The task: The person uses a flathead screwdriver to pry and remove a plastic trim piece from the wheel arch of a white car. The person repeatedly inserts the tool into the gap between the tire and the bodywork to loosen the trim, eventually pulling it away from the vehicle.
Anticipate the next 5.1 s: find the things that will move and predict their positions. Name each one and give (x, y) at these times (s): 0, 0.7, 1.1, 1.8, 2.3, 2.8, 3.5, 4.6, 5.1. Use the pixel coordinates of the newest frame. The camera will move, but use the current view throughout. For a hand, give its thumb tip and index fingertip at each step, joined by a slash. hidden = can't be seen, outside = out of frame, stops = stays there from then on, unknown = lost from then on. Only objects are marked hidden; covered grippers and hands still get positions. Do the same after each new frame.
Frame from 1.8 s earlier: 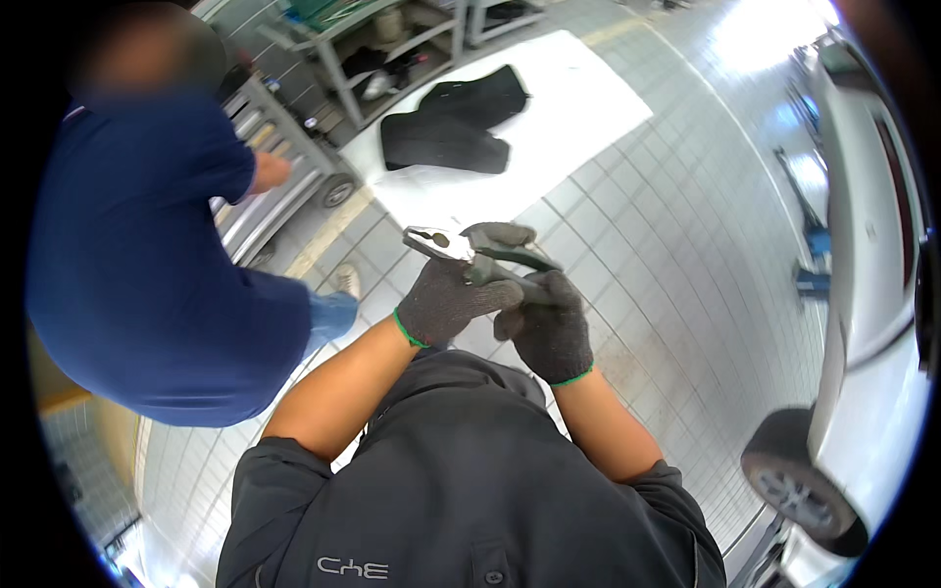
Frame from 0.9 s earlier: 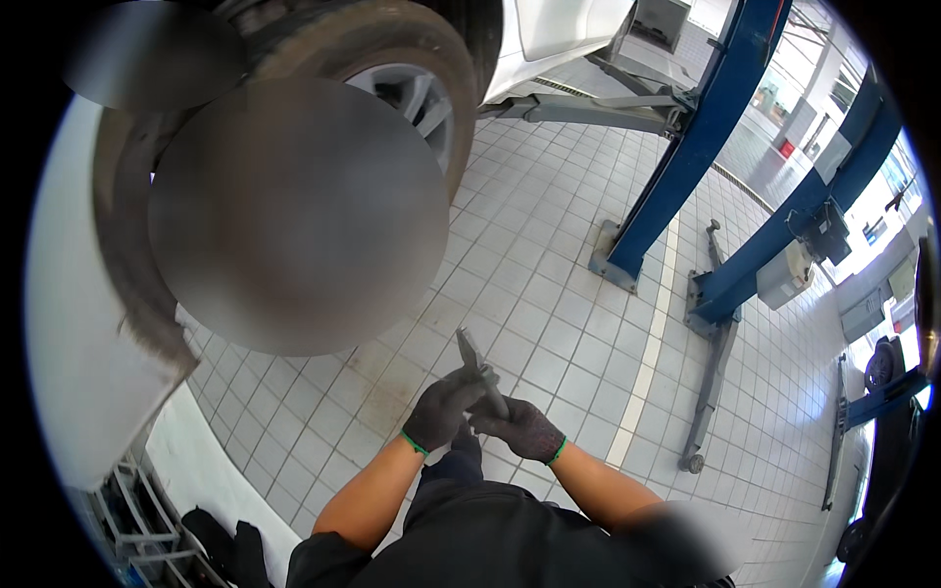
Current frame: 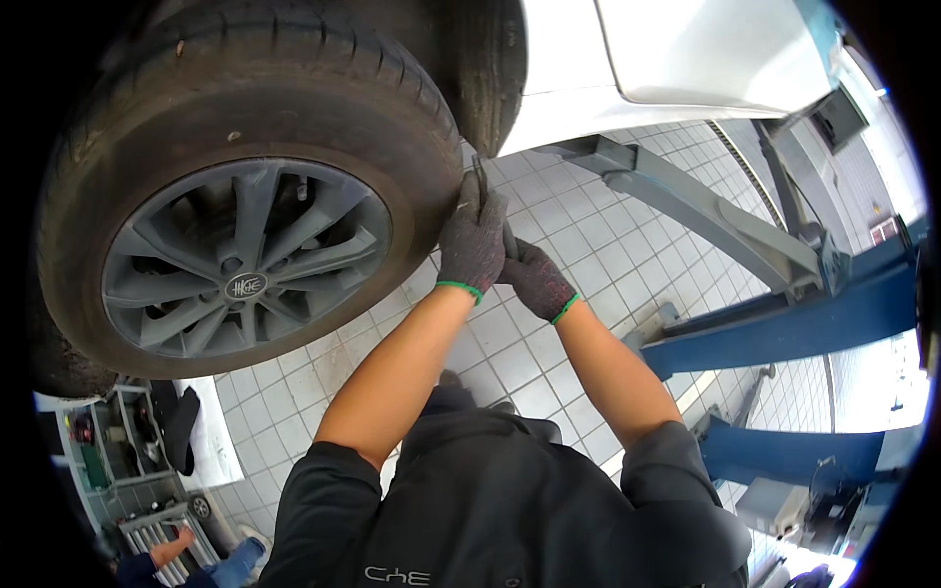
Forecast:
green-handled combination pliers: (493, 213) (481, 187) (484, 182) (488, 208) (495, 211) (499, 206) (482, 195) (495, 195) (501, 191)
left hand: (500, 200)/(474, 172) (488, 173)/(464, 159) (492, 186)/(469, 167) (486, 226)/(485, 228) (500, 232)/(502, 231) (509, 211)/(498, 223) (508, 199)/(490, 202) (499, 219)/(488, 207) (527, 200)/(513, 222)
right hand: (488, 270)/(482, 247) (479, 250)/(477, 214) (475, 240)/(469, 215) (475, 242)/(467, 226) (485, 251)/(475, 237) (498, 258)/(491, 245) (488, 240)/(482, 218) (478, 232)/(469, 215) (496, 240)/(496, 239)

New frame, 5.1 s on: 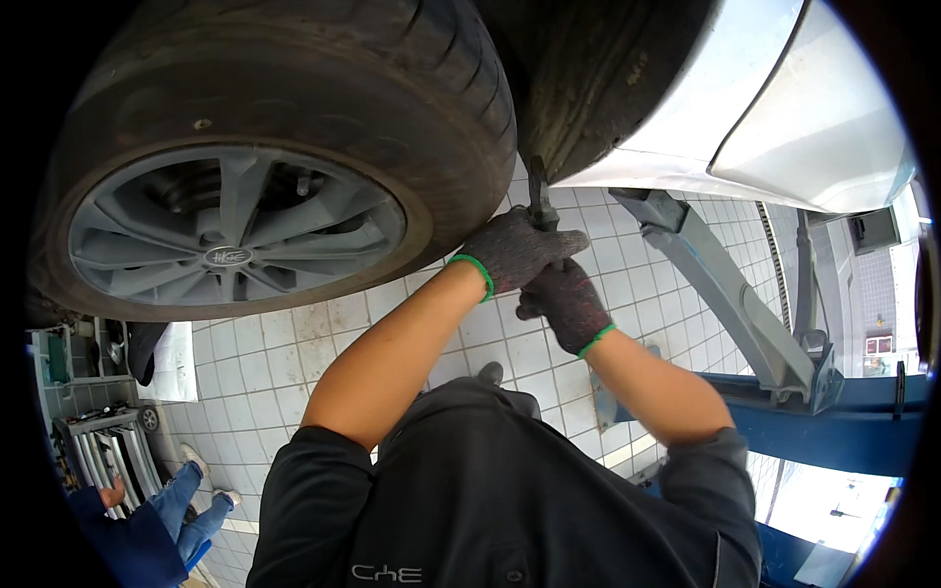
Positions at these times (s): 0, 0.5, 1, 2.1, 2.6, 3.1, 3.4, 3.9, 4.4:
green-handled combination pliers: (545, 219) (530, 206) (560, 220) (524, 211) (533, 227) (522, 207) (525, 214) (553, 222) (530, 208)
left hand: (570, 242)/(546, 256) (531, 232)/(516, 212) (589, 247)/(566, 245) (534, 220)/(517, 191) (549, 252)/(529, 224) (519, 226)/(512, 201) (529, 224)/(512, 197) (582, 245)/(565, 241) (542, 219)/(519, 187)
right hand: (522, 271)/(522, 266) (502, 246)/(495, 228) (543, 285)/(541, 271) (500, 242)/(497, 220) (508, 281)/(505, 263) (493, 244)/(490, 219) (492, 255)/(497, 229) (538, 317)/(534, 302) (502, 243)/(505, 214)

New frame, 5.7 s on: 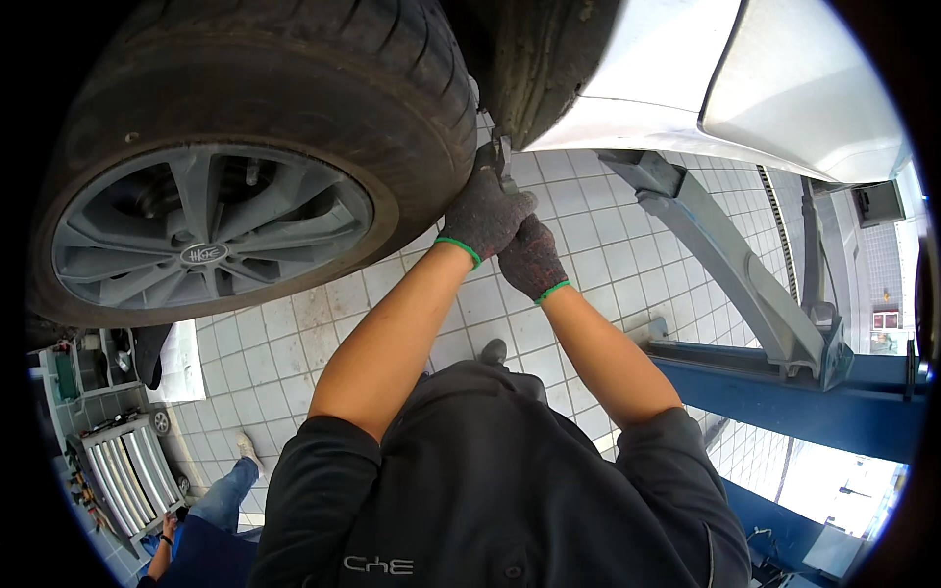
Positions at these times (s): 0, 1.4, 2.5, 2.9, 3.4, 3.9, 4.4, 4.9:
green-handled combination pliers: (507, 182) (528, 190) (522, 186) (525, 165) (513, 158) (529, 195) (600, 351) (622, 398)
left hand: (526, 195)/(500, 155) (543, 210)/(528, 189) (554, 202)/(532, 192) (536, 186)/(517, 160) (519, 174)/(492, 141) (544, 204)/(539, 199) (491, 154)/(481, 134) (458, 136)/(462, 133)
right hand: (496, 234)/(497, 221) (504, 266)/(507, 255) (509, 263)/(513, 255) (500, 234)/(497, 212) (479, 208)/(485, 183) (543, 272)/(538, 230) (593, 370)/(593, 374) (618, 414)/(619, 415)

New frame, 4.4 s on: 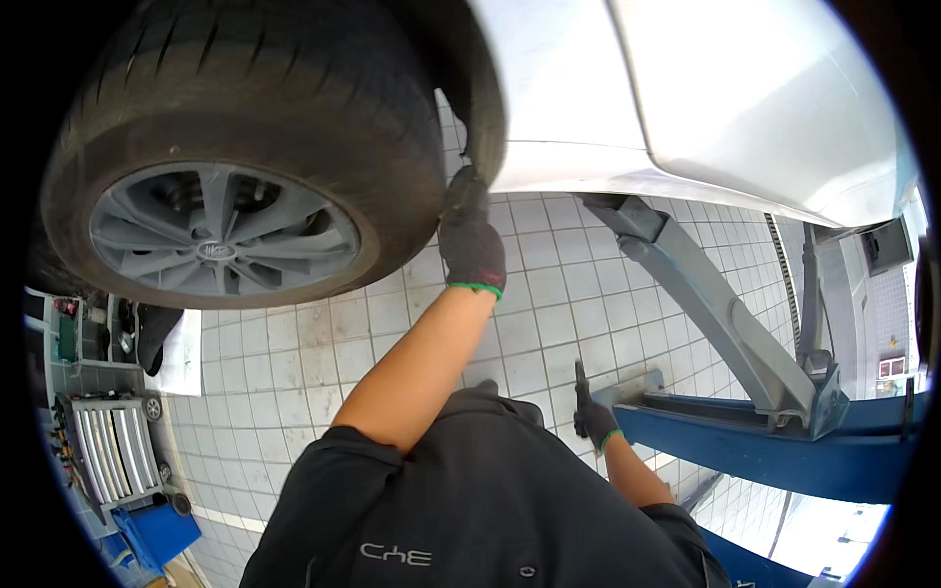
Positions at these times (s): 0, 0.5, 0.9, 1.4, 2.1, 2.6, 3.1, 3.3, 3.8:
green-handled combination pliers: (582, 394) (605, 443) (599, 405) (597, 462) (570, 486) (622, 423) (609, 405) (603, 397) (555, 322)
left hand: (475, 194)/(469, 176) (446, 176)/(452, 173) (445, 162)/(440, 157) (447, 150)/(442, 146) (438, 150)/(436, 140) (434, 147)/(432, 135) (499, 199)/(467, 176) (475, 179)/(468, 171) (507, 199)/(496, 182)
right hand: (574, 412)/(574, 416) (599, 459)/(601, 460) (596, 426)/(594, 419) (596, 475)/(593, 477) (564, 498)/(561, 501) (620, 441)/(616, 439) (619, 453)/(616, 431) (603, 416)/(597, 396) (542, 357)/(549, 321)

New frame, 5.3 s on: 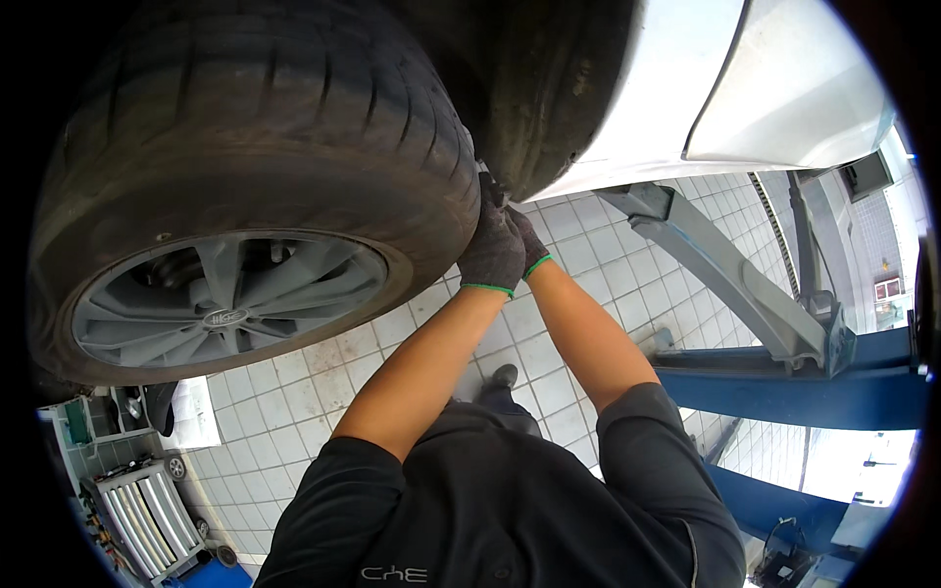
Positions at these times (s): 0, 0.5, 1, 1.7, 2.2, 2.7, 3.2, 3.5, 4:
green-handled combination pliers: (503, 203) (515, 233) (522, 213) (533, 249) (511, 207) (533, 259) (519, 201) (529, 228) (528, 206)
left hand: (502, 207)/(492, 184) (520, 241)/(502, 203) (527, 239)/(514, 204) (533, 260)/(526, 239) (517, 216)/(498, 190) (546, 263)/(529, 232) (520, 219)/(506, 198) (539, 246)/(532, 222) (527, 233)/(517, 209)
right hand: (470, 236)/(467, 214) (493, 283)/(489, 263) (499, 263)/(489, 249) (518, 307)/(516, 306) (487, 240)/(485, 231) (516, 283)/(513, 296) (488, 235)/(484, 229) (507, 274)/(505, 269) (493, 254)/(489, 240)

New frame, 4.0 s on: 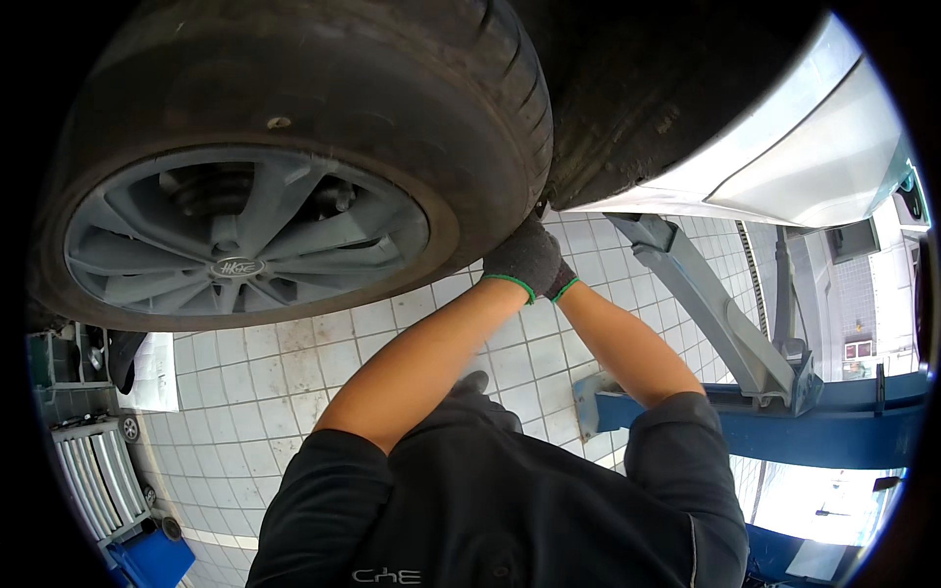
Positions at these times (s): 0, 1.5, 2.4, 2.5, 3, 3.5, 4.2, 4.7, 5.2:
green-handled combination pliers: (543, 215) (566, 274) (551, 300) (565, 325) (642, 409) (644, 353) (703, 269) (638, 295) (523, 242)
left hand: (539, 240)/(533, 216) (560, 236)/(566, 243) (545, 236)/(530, 213) (540, 228)/(526, 208) (511, 195)/(503, 173) (508, 179)/(502, 166) (504, 183)/(493, 168) (492, 181)/(494, 178) (541, 258)/(503, 219)
right hand: (502, 255)/(498, 241) (546, 279)/(538, 280) (553, 323)/(546, 312) (560, 338)/(550, 331) (639, 419)/(638, 423) (643, 375)/(642, 366) (707, 280)/(715, 273) (644, 327)/(636, 309) (509, 283)/(510, 247)

